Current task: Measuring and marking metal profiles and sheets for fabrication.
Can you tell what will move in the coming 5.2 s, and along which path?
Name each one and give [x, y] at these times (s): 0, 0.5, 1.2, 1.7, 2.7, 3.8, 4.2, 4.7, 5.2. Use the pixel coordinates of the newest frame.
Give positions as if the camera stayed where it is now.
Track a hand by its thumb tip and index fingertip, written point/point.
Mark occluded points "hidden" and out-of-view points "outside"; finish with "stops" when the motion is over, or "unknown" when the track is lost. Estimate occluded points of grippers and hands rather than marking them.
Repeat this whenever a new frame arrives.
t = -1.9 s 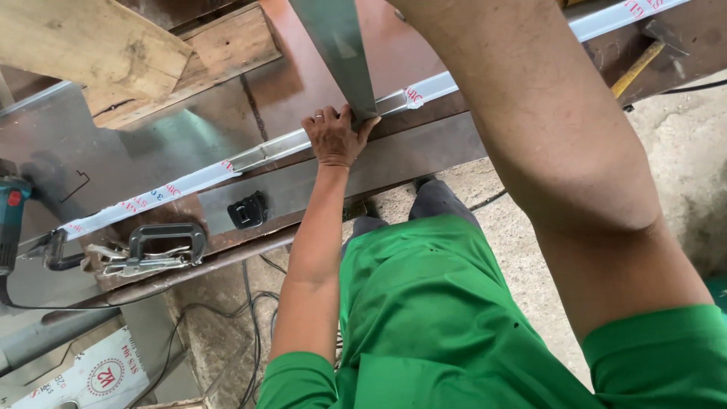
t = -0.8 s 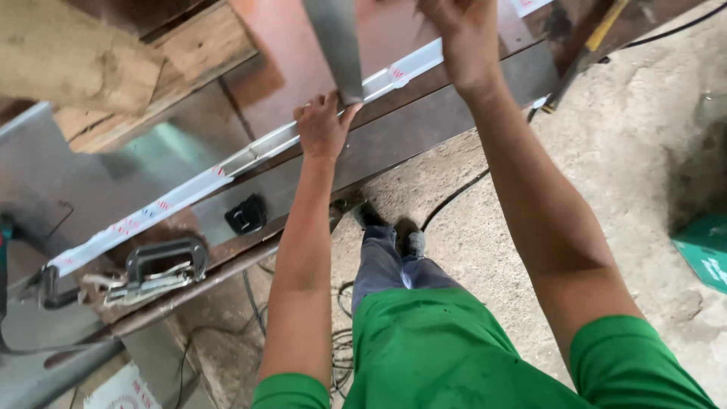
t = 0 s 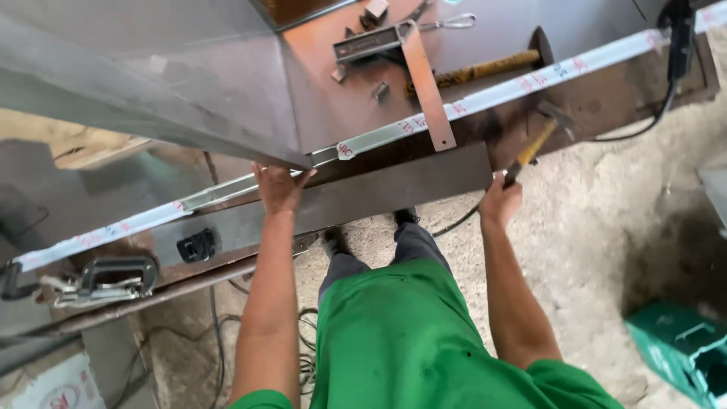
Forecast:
small hammer with yellow handle and black grip: [534, 145] [538, 102] [401, 76] [307, 58] hidden hidden hidden hidden [290, 62]
left hand: [317, 173]/[299, 161] [318, 168]/[287, 147] [319, 169]/[301, 160] [321, 168]/[300, 155] [319, 163]/[298, 153] [318, 163]/[292, 151] [314, 165]/[289, 155] [315, 167]/[290, 157] [309, 165]/[285, 152]
right hand: [501, 174]/[509, 181] [506, 146]/[521, 147] [328, 64]/[322, 70] [315, 85]/[311, 72] [303, 73]/[292, 82] [322, 72]/[315, 69] [332, 73]/[325, 69] [336, 76]/[327, 75] [297, 80]/[299, 84]

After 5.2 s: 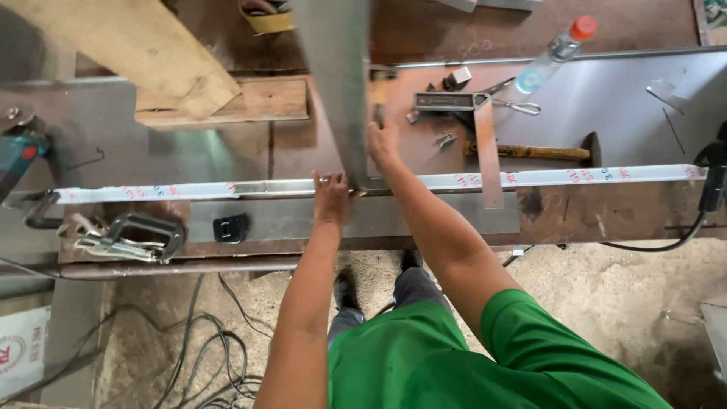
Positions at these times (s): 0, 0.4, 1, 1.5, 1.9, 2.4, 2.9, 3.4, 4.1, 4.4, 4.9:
small hammer with yellow handle and black grip: [378, 105] [385, 104] [410, 112] [383, 240] [321, 234] [325, 125] hidden hidden hidden hidden hidden
left hand: [361, 192]/[345, 174] [360, 193]/[346, 175] [361, 188]/[347, 175] [367, 277]/[373, 282] [339, 256]/[349, 263] [331, 144]/[322, 138] [348, 125]/[342, 113] [320, 132]/[315, 122] [293, 153]/[291, 144] [323, 141]/[321, 135] [323, 145]/[323, 141]
right hand: [378, 120]/[377, 123] [386, 122]/[389, 120] [412, 139]/[411, 147] [379, 289]/[383, 289] [338, 293]/[347, 274] [397, 181]/[401, 184] [342, 196]/[355, 177] [342, 199]/[355, 187] [341, 207]/[361, 185] [339, 209]/[358, 187] [356, 212]/[367, 182]

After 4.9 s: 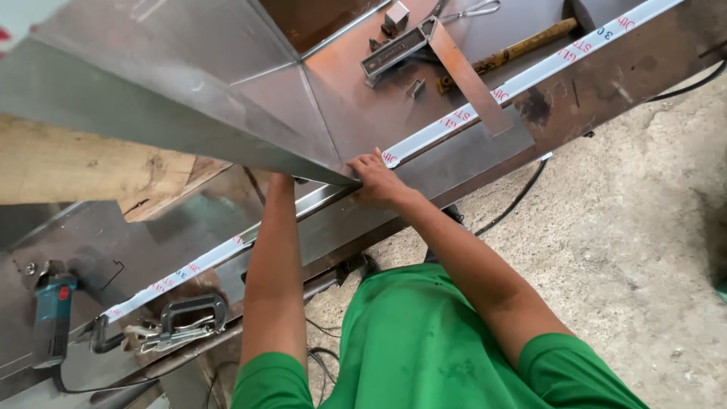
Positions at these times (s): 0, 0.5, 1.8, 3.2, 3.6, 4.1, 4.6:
small hammer with yellow handle and black grip: hidden [291, 172] [352, 225] [374, 227] [380, 229] [386, 233] [402, 202]
left hand: [290, 149]/[289, 145] [298, 174]/[287, 166] [406, 157]/[422, 143] [397, 144]/[391, 130] [374, 157]/[372, 143] [356, 254]/[348, 253] [335, 307]/[326, 302]
right hand: [354, 198]/[347, 163] [380, 161]/[375, 136] [355, 246]/[365, 234] [389, 243]/[391, 227] [393, 248]/[396, 233] [402, 243]/[406, 235] [416, 204]/[415, 192]

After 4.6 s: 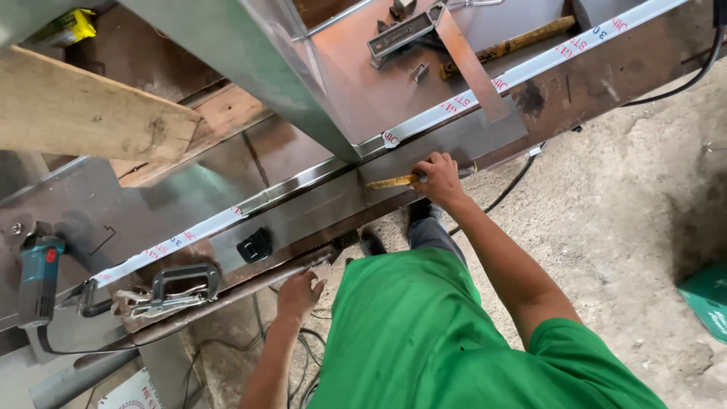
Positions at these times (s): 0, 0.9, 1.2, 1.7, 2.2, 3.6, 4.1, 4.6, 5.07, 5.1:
small hammer with yellow handle and black grip: [400, 182] [410, 193] stops
left hand: [325, 281]/[316, 276] [363, 180]/[341, 164] [370, 172]/[342, 162] [371, 173]/[342, 165] [370, 173]/[336, 167] [347, 187]/[339, 165] [362, 177]/[342, 168] stops
right hand: [414, 184]/[414, 172] [431, 170]/[412, 127] [436, 174]/[410, 128] stops

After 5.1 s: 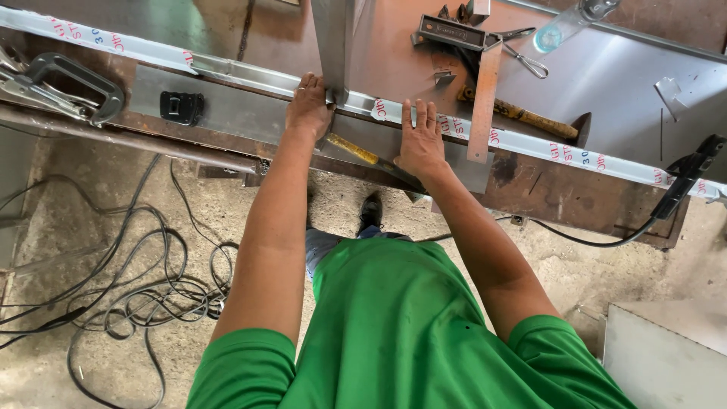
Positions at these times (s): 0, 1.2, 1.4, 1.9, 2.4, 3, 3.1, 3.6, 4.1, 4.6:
left hand: [333, 105]/[324, 78] [335, 103]/[324, 76] [320, 99]/[325, 77] [317, 98]/[326, 77] [337, 105]/[322, 73] [338, 103]/[325, 74] stops

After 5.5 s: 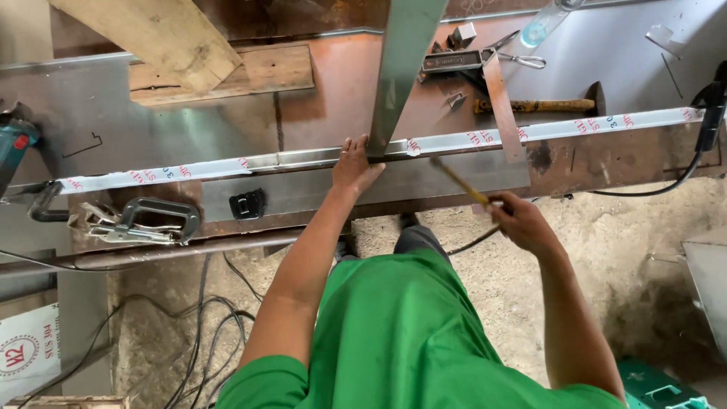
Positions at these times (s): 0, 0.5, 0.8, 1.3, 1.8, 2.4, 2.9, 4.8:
small hammer with yellow handle and black grip: [470, 191] [459, 82] [434, 143] [410, 81] [401, 119] [403, 125] hidden hidden
left hand: [382, 168]/[365, 138] [386, 143]/[348, 112] [374, 150]/[347, 115] [378, 153]/[357, 129] [378, 149]/[339, 111] [383, 157]/[345, 118] [388, 159]/[349, 121] [397, 176]/[384, 155]
right hand: [490, 209]/[486, 203] [490, 104]/[472, 104] [456, 147]/[452, 138] [423, 89]/[414, 84] [388, 79]/[382, 85] [393, 62]/[386, 63] [403, 39]/[399, 39] unknown

